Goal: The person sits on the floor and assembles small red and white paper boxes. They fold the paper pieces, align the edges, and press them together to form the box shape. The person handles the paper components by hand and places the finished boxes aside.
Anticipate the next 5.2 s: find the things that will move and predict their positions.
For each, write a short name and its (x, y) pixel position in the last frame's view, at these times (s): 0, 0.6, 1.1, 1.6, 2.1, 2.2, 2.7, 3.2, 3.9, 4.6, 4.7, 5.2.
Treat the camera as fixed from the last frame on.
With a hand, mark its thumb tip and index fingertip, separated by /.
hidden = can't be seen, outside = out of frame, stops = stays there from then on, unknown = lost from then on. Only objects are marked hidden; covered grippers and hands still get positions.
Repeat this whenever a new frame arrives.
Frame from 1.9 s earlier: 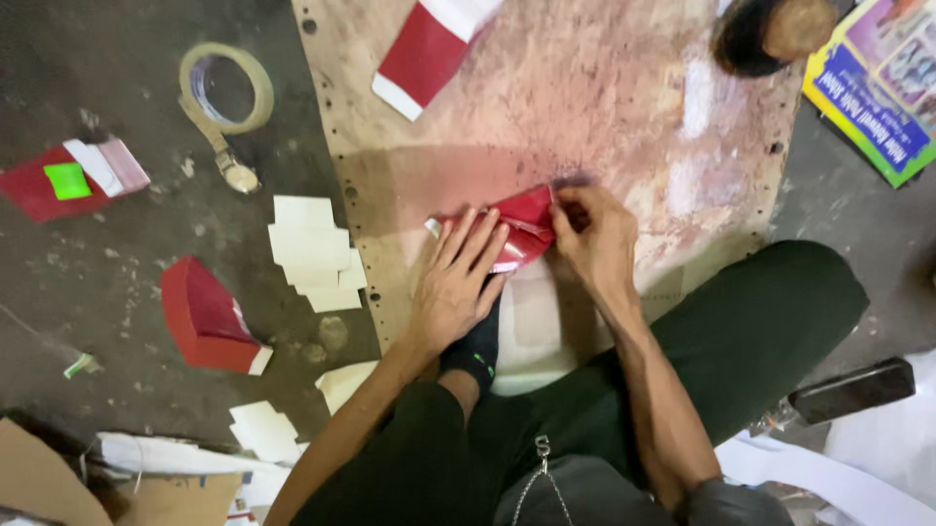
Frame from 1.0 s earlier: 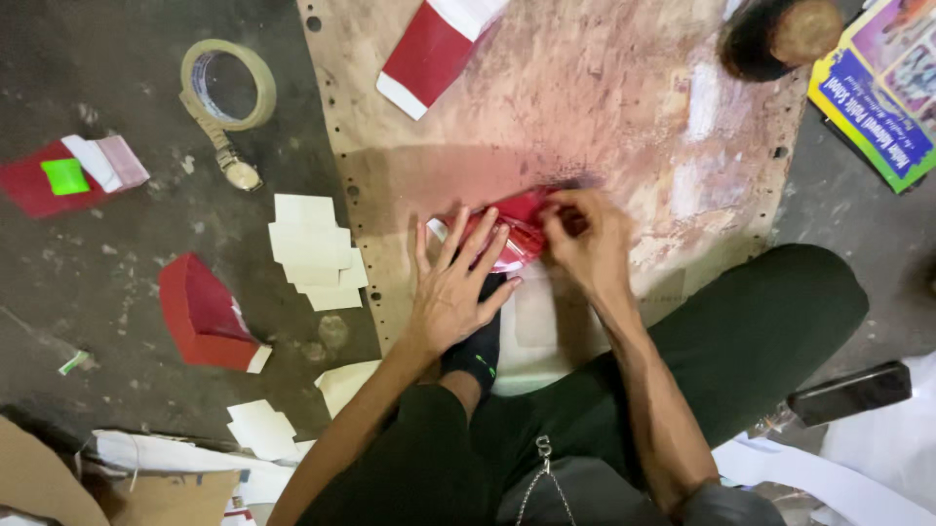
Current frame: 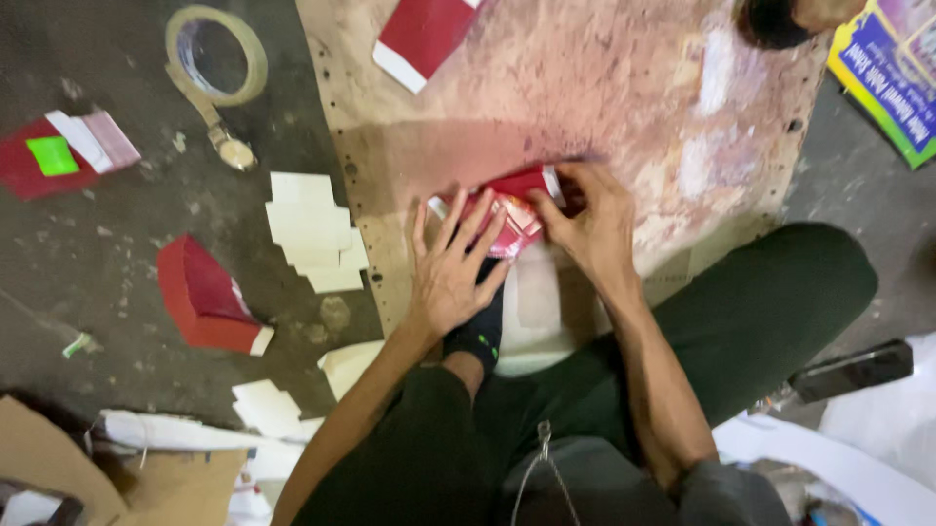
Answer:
stack of red paper box blanks: (515, 207) (508, 213) (528, 213) (524, 202) (513, 193) (518, 194) (523, 147) (513, 207) (502, 208) (499, 208) (493, 206) (492, 189)
left hand: (517, 260)/(509, 200) (516, 267)/(505, 204) (516, 269)/(505, 216) (513, 255)/(506, 200) (505, 242)/(497, 194) (502, 235)/(495, 186) (488, 224)/(490, 169) (494, 250)/(492, 192) (506, 255)/(483, 191) (485, 256)/(472, 205) stops
right hand: (537, 206)/(550, 183) (529, 204)/(545, 182) (550, 212)/(563, 186) (549, 185)/(565, 150) (532, 180)/(548, 144) (542, 172)/(552, 141) (540, 146)/(555, 118) (531, 184)/(545, 161) (525, 188)/(535, 164) (519, 187)/(526, 168) (509, 194)/(521, 167) (507, 192)/(523, 167)

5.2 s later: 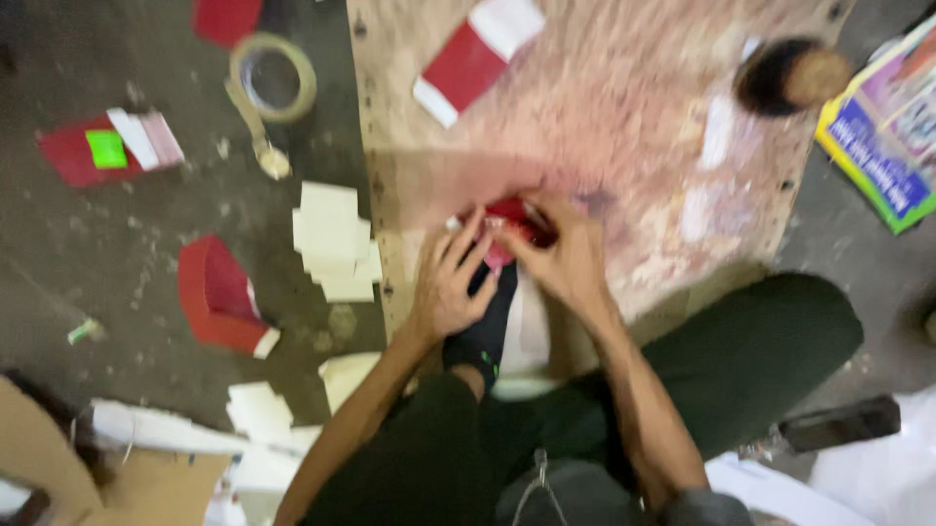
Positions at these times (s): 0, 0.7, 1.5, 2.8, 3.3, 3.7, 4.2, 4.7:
left hand: (494, 282)/(489, 238) (502, 282)/(493, 235) (501, 282)/(487, 234) (495, 273)/(482, 230) (486, 266)/(478, 234) (490, 287)/(492, 254) (486, 262)/(468, 217) (504, 278)/(500, 232)
right hand: (520, 230)/(535, 210) (507, 242)/(525, 222) (506, 240)/(522, 213) (510, 227)/(520, 208) (506, 226)/(518, 202) (490, 245)/(508, 204) (496, 243)/(509, 227) (512, 250)/(514, 228)

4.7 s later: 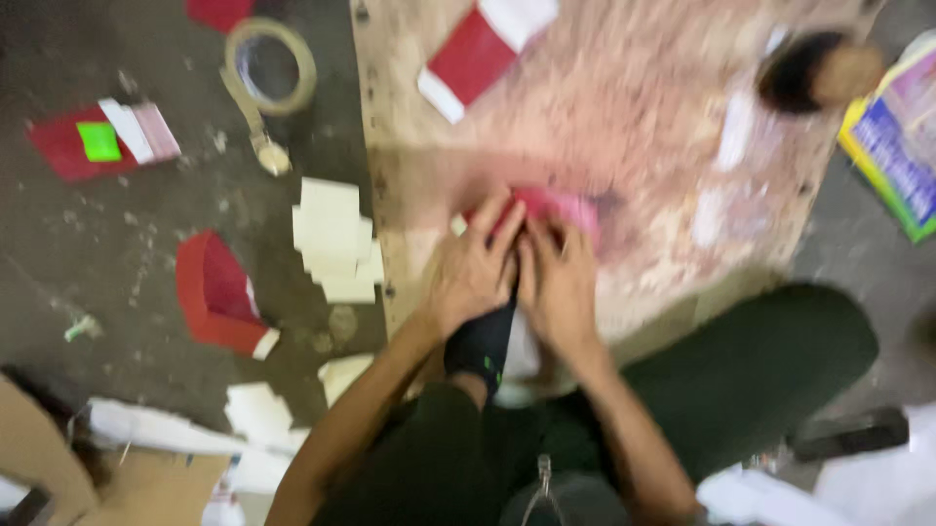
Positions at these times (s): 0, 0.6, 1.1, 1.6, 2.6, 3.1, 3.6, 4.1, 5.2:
stack of red paper box blanks: (529, 210) (543, 217) (555, 223) (566, 226) (586, 236) (591, 173) stops
stack of red and white paper box blanks: (486, 51) (486, 51) (486, 51) (486, 51) (507, 66) (513, 261) (530, 276) (558, 217) (535, 235)
left hand: (516, 265)/(514, 215) (535, 289)/(547, 215) (567, 304)/(575, 229) (543, 134)/(527, 101) (501, 86)/(482, 57) (523, 272)/(517, 234) (515, 247)/(528, 224) (524, 227)/(547, 197) (513, 283)/(529, 242)
right hand: (526, 236)/(529, 212) (568, 226)/(584, 215) (576, 225)/(599, 204) (654, 231)/(691, 208) (612, 232)/(630, 208) (546, 262)/(552, 247) (545, 258)/(556, 254) (574, 269)/(588, 233) (565, 233)/(588, 209)

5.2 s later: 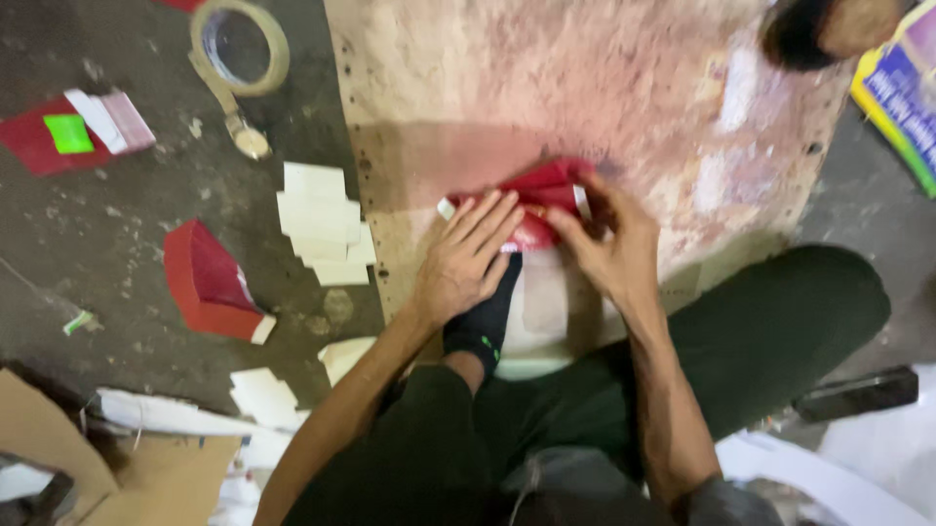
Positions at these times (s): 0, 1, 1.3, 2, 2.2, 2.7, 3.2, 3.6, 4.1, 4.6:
stack of red and white paper box blanks: (526, 209) (529, 216) (525, 192) (527, 187) (527, 183) (523, 185) (529, 203) (525, 188) (519, 205) (522, 205)
left hand: (506, 260)/(520, 217) (518, 257)/(517, 205) (519, 259)/(516, 205) (518, 244)/(514, 191) (517, 251)/(515, 197) (521, 252)/(512, 196) (519, 250)/(507, 193) (517, 257)/(509, 208) (508, 245)/(499, 193) (514, 251)/(502, 200)
right hand: (558, 205)/(584, 177) (556, 200)/(577, 178) (557, 188)/(577, 171) (554, 195)/(574, 172) (553, 186)/(575, 162) (554, 188)/(571, 165) (554, 191)/(567, 168) (541, 199)/(563, 170) stops

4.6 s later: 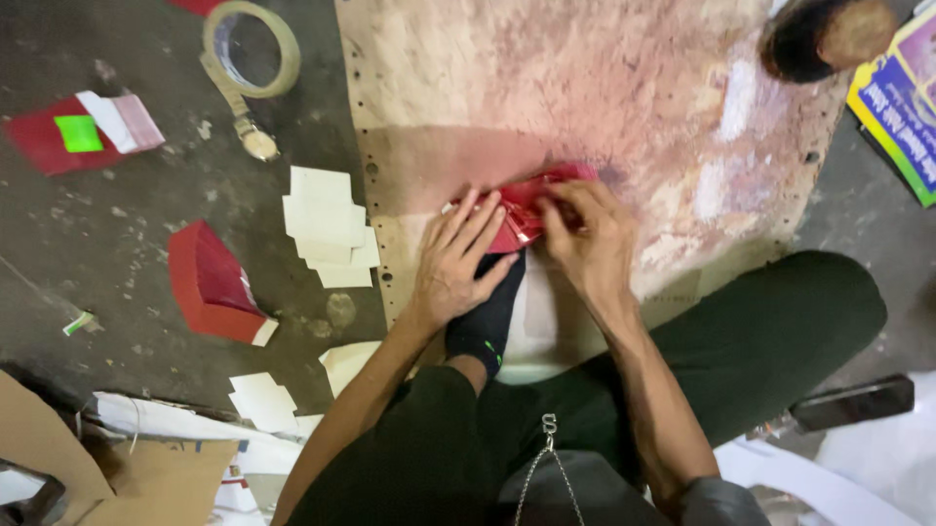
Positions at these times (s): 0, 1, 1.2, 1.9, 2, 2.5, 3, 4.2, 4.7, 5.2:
left hand: (513, 259)/(501, 209) (505, 256)/(497, 211) (505, 256)/(498, 211) (510, 244)/(503, 198) (513, 251)/(502, 203) (512, 261)/(498, 211) (513, 248)/(498, 212) (523, 264)/(514, 228) (516, 239)/(508, 201) (503, 268)/(492, 224)
right hand: (538, 206)/(555, 178) (528, 202)/(549, 173) (529, 198)/(547, 170) (517, 212)/(533, 185) (525, 203)/(538, 181) (533, 216)/(546, 188) (532, 238)/(550, 208) (538, 225)/(565, 188) (536, 218)/(555, 186) (515, 218)/(528, 196)

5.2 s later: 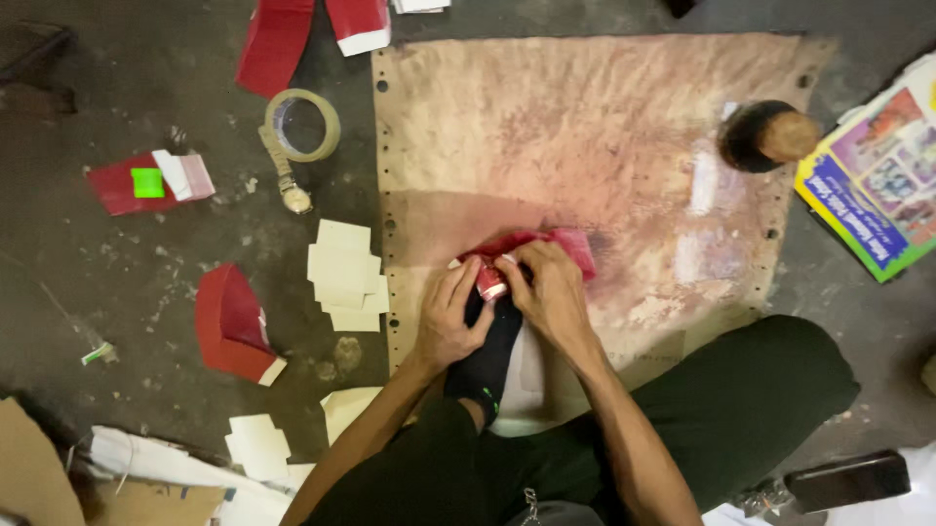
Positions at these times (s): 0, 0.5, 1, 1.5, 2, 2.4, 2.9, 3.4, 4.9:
stack of red paper box blanks: (565, 247) (565, 247) (565, 247) (565, 247) (565, 247) (565, 247) (555, 270) (549, 273) (531, 261)
stack of red and white paper box blanks: (494, 267) (490, 268) (492, 259) (488, 261) (488, 259) (505, 244) (521, 265) (542, 263) (535, 246)
left hand: (486, 309)/(476, 270) (485, 288)/(476, 253) (483, 298)/(473, 262) (482, 301)/(471, 270) (470, 270)/(460, 243) (499, 249)/(492, 234) (508, 255)/(480, 212) (524, 274)/(528, 251) (538, 305)/(505, 222)
right hand: (495, 263)/(505, 245) (499, 259)/(507, 239) (500, 249)/(506, 229) (498, 250)/(503, 229) (495, 262)/(504, 238) (516, 270)/(528, 248) (557, 256)/(584, 242) (553, 266)/(605, 224) (571, 274)/(599, 223)

